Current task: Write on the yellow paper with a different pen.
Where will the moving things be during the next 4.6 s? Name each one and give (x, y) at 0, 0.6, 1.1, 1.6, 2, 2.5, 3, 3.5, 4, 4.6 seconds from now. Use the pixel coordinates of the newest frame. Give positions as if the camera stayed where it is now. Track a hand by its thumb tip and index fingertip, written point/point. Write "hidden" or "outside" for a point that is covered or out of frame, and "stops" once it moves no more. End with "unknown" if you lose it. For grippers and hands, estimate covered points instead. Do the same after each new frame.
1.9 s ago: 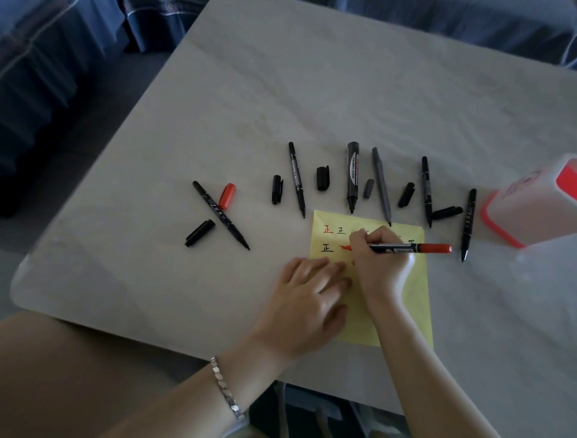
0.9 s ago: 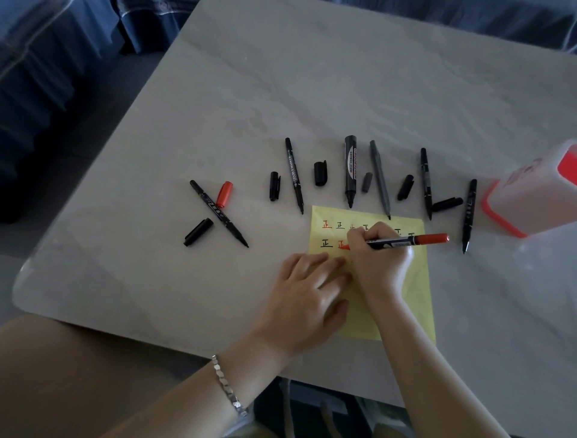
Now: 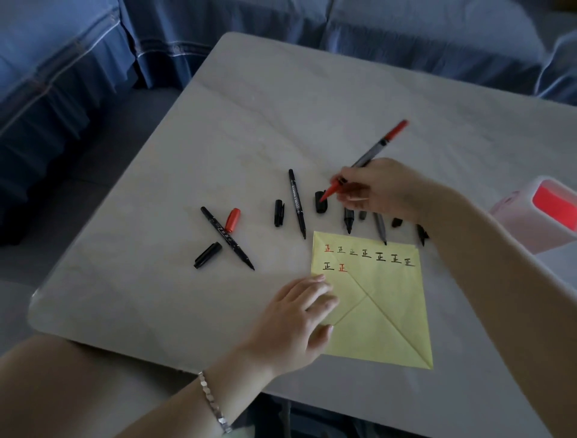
red twin-tip marker: (365, 160) (274, 212) (244, 221) stops
slim black twin-tip marker: (297, 202) (297, 202) (296, 203) (440, 258) (420, 264) (413, 273) (405, 269) stops
left hand: (332, 324)/(336, 304) (332, 324)/(336, 305) (332, 326)/(336, 305) (336, 330)/(342, 306) (354, 327)/(347, 310) (355, 327)/(354, 298) stops
right hand: (334, 171)/(327, 183) (264, 221)/(274, 206) (295, 212)/(311, 220) (393, 243)/(398, 242) (376, 237)/(385, 262) (377, 252)/(384, 275) (371, 253)/(383, 273) (373, 254)/(384, 273) (372, 257)/(387, 274) (370, 258)/(383, 274)

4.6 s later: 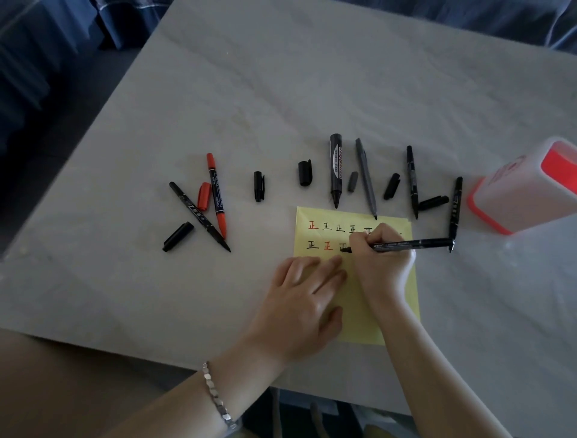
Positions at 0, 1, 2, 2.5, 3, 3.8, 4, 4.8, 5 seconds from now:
slim black twin-tip marker: (398, 246) (455, 170) (284, 182) stops
thick black marker: (335, 170) (335, 170) (335, 170) (449, 197) (425, 245) (407, 249) (409, 248) (414, 249) (408, 248)
left hand: (340, 307)/(340, 276) (340, 308)/(338, 281) (337, 306)/(337, 283) (337, 306)/(341, 281) (346, 306)/(347, 287) (349, 308)/(357, 280) stops
right hand: (358, 234)/(371, 252) (403, 163)/(408, 188) (328, 169)/(352, 179) (407, 182)/(425, 185) (384, 217)/(393, 238) (373, 228)/(379, 249) (377, 228)/(383, 249) (379, 230)/(385, 250) (372, 230)/(380, 252)

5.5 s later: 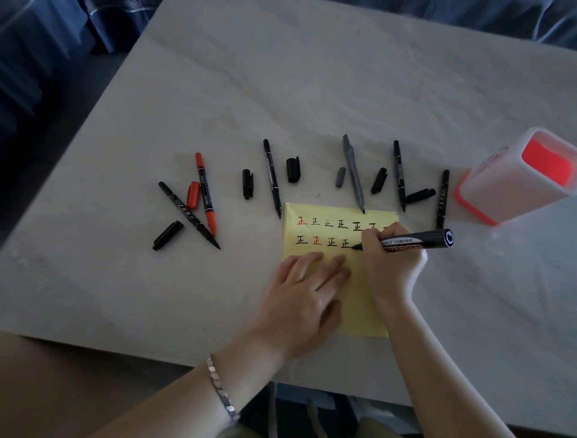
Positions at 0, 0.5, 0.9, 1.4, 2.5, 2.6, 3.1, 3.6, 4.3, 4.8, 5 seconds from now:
thick black marker: (404, 241) (425, 197) (324, 160) (316, 171) stops
gray pen: (353, 173) (353, 173) (353, 173) (353, 173) (450, 243) (443, 237) (422, 242) (421, 242) (424, 243) (422, 242) (430, 243)
left hand: (337, 300)/(344, 272) (338, 301)/(346, 271) (340, 304)/(346, 273) (340, 304)/(347, 273) (348, 303)/(351, 286) (350, 300)/(352, 285) (356, 300)/(359, 279) stops
right hand: (370, 228)/(373, 247) (396, 192)/(403, 210) (310, 156)/(325, 168) (358, 164)/(379, 179) (393, 217)/(399, 224) (385, 213)/(397, 230) (377, 225)/(389, 247) (378, 225)/(387, 246) (377, 229)/(386, 248) (377, 233)/(390, 251) (385, 233)/(398, 252)

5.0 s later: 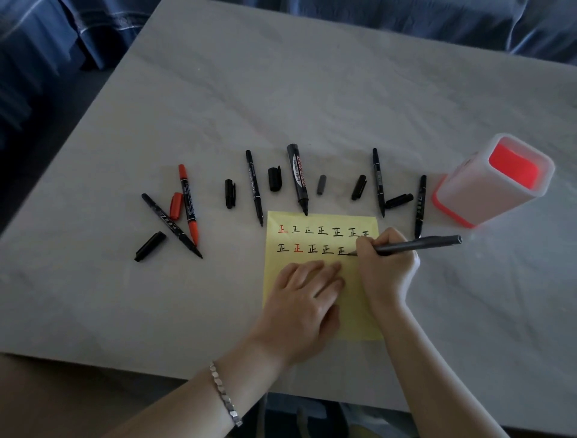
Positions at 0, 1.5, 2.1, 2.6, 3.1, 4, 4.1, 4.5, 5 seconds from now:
gray pen: (405, 246) (337, 180) stops
slim black twin-tip marker: (379, 182) (377, 180) (415, 249) (407, 252) (407, 253) (406, 253) (406, 253) (413, 256) (479, 194)
left hand: (337, 304)/(340, 283) (334, 307)/(339, 286) (334, 308)/(346, 286) (346, 305)/(353, 282) stops
right hand: (363, 237)/(376, 255) (376, 187)/(393, 191) (376, 226)/(376, 231) (374, 231)/(382, 255) (374, 232)/(383, 255) (371, 236)/(382, 258) (370, 238)/(383, 259) (379, 242)/(391, 260) (430, 185)/(429, 196)

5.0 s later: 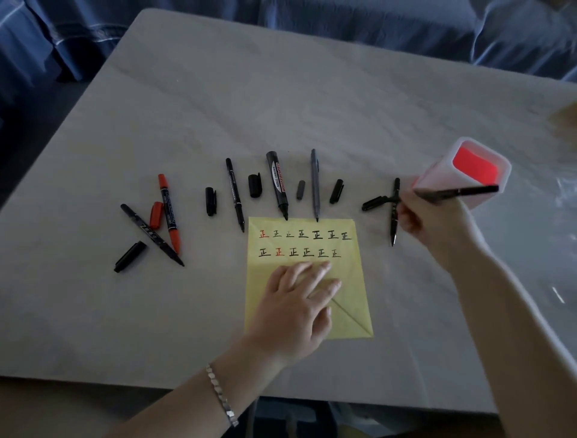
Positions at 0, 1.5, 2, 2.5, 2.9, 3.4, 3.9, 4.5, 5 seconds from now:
slim black twin-tip marker: (444, 194) (354, 190) stops
black twin-tip marker with white lettering: (395, 211) (420, 198) (420, 247) (405, 256) stops
left hand: (326, 308)/(334, 284) (325, 309)/(334, 285) (345, 302)/(339, 291) (350, 308)/(352, 281) stops
right hand: (401, 187)/(400, 197) (401, 213)/(410, 229) (379, 230)/(383, 232) (371, 236)/(379, 259) (365, 236)/(375, 258) (373, 237)/(378, 258) (370, 243)/(380, 260) (369, 238)/(379, 259) (369, 244)/(379, 261)

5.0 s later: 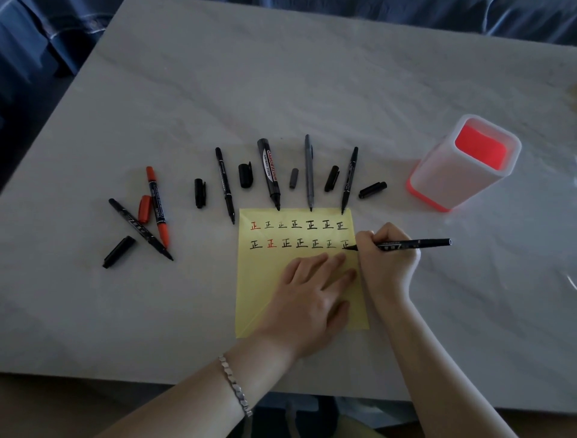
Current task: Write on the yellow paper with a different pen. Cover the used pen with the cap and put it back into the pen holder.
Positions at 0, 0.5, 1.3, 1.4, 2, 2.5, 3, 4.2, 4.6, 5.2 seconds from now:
black twin-tip marker with white lettering: (398, 245) (438, 243) (494, 268) (494, 268) (418, 230) (390, 249) (368, 272) (538, 137) (503, 148) (468, 138)
black marker cap: (373, 190) (373, 190) (375, 193) (383, 183) (291, 234) (283, 251) (305, 282) hidden hidden hidden
left hand: (346, 301)/(349, 274) (347, 302)/(341, 285) (374, 186)/(365, 178) (382, 179)/(372, 174) (287, 229)/(304, 240) (298, 256)/(307, 250) (320, 299)/(321, 287) (371, 216)/(372, 230) (337, 171)/(332, 181) (336, 172)/(331, 170)
right hand: (365, 234)/(375, 251) (401, 217)/(405, 233) (448, 236)/(462, 257) (448, 235)/(460, 256) (419, 203)/(382, 216) (386, 219)/(365, 249) (369, 232)/(351, 274) (529, 156)/(510, 173) (518, 151)/(506, 155) (394, 197)/(394, 190)

